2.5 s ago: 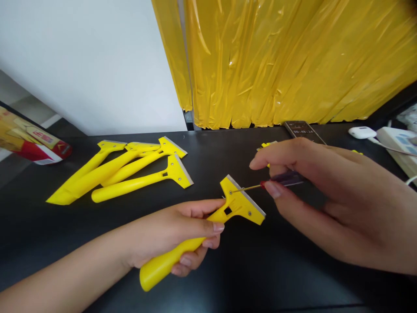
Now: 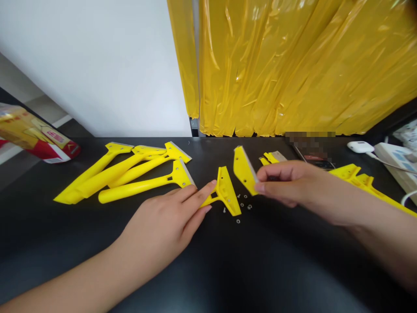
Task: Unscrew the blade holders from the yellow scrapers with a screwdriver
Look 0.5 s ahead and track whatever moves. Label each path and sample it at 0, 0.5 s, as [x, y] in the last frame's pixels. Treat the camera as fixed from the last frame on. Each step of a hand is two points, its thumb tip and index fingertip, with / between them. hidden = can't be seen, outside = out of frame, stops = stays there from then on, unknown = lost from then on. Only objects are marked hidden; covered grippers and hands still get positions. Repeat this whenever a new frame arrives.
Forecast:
yellow blade holder plate with blade: [246, 170] [261, 169]
left hand: [208, 209]/[217, 185] [190, 213]/[222, 194]
right hand: [252, 190]/[261, 195] [267, 174]/[279, 178]

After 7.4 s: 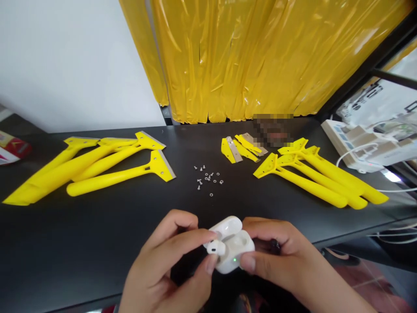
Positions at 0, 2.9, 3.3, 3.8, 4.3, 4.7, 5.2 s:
yellow scraper: [123, 176] [127, 169] [137, 187] [158, 203] [160, 194] [159, 199] [170, 201]
small red-handled screwdriver: hidden hidden hidden [269, 115] [228, 156] [228, 165] [235, 164]
yellow blade holder plate with blade: [163, 165] [165, 149] [175, 143] [194, 160] [193, 162] [196, 166] [203, 170]
white earbud charging case: [231, 246] hidden hidden hidden [267, 106] stops
left hand: [206, 251]/[218, 238] [154, 171]/[146, 170] [166, 158]/[166, 167] [187, 178]/[188, 183] [189, 181]/[187, 189] [189, 183]/[187, 191] [196, 186]/[192, 196]

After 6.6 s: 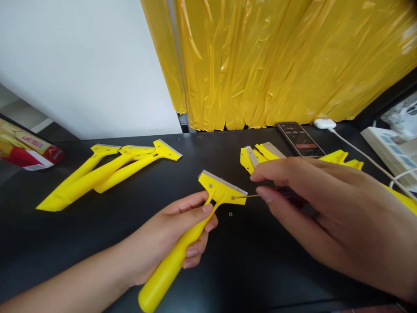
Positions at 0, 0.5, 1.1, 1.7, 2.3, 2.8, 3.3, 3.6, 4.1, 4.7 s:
small red-handled screwdriver: [266, 194] [257, 189] [251, 195] [253, 197] [226, 191] [232, 193] [227, 188] [234, 187] [228, 191] [226, 191]
yellow blade holder plate with blade: [223, 189] [227, 194] [230, 199] [231, 199] [229, 202] [237, 212] [227, 204] [230, 207] stops
left hand: [216, 207]/[211, 213] [219, 212]/[214, 222] [222, 215]/[216, 225] [222, 215]/[216, 225] [220, 214]/[215, 223] [222, 224]/[215, 233] [220, 214]/[211, 229] [220, 218]/[211, 232] stops
right hand: [267, 196]/[254, 186] [266, 195]/[255, 195] [260, 203]/[246, 200] [265, 208]/[245, 205] [256, 200]/[237, 214] [239, 190]/[226, 188] [235, 193]/[227, 196] [234, 188]/[219, 177] [233, 185]/[232, 186] [233, 191]/[235, 196]

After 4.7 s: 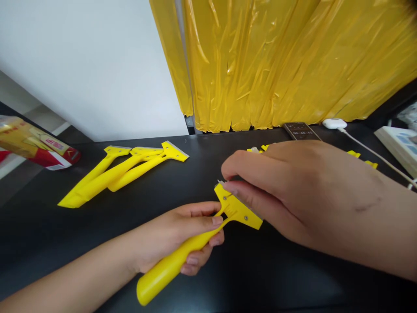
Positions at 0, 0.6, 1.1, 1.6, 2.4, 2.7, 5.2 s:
yellow scraper: [197, 241] [198, 241] [193, 210] [207, 205] [195, 211] [194, 208] hidden
yellow scraper: [147, 165] [147, 165] [147, 165] [147, 165] [147, 165] [147, 165] [191, 230]
small red-handled screwdriver: [235, 191] [241, 188] [248, 194] [253, 199] hidden hidden [288, 180]
yellow blade holder plate with blade: [238, 207] [234, 204] [226, 191] [228, 191] [227, 189] [248, 159] [248, 164]
left hand: [228, 218]/[218, 230] [227, 216]/[217, 229] [210, 211]/[218, 202] [204, 215]/[213, 188] [214, 214]/[227, 190] [209, 213]/[213, 174] [217, 206]/[219, 207]
right hand: [242, 192]/[243, 196] [247, 197]/[240, 200] [246, 190]/[256, 204] [229, 214]/[248, 220] [234, 220]/[248, 223] [253, 180]/[268, 191] [286, 185]/[283, 181]

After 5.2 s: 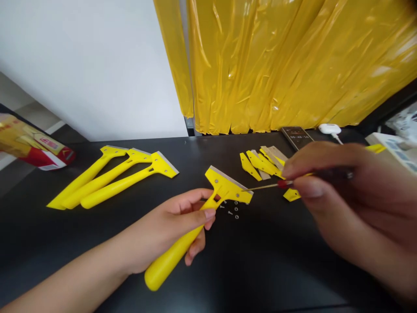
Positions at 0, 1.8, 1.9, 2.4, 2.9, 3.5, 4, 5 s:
yellow scraper: [194, 231] [197, 224] [198, 224] [198, 228] [197, 226] [198, 235] [195, 244] [213, 243]
small red-handled screwdriver: [290, 183] [254, 183] [250, 188] [254, 185] [258, 183] [268, 179] [264, 175] [271, 185]
left hand: [219, 208]/[220, 208] [217, 205]/[213, 211] [217, 206]/[213, 212] [218, 208]/[215, 209] [219, 207]/[218, 207] [219, 206]/[221, 207] [220, 208]/[221, 206] [236, 221]/[227, 230]
right hand: [288, 187]/[285, 183] [257, 187]/[248, 183] [255, 182]/[252, 181] [251, 184]/[252, 184] [257, 187]/[241, 179] [261, 178]/[250, 173] [262, 175]/[251, 162] [271, 182]/[264, 181]

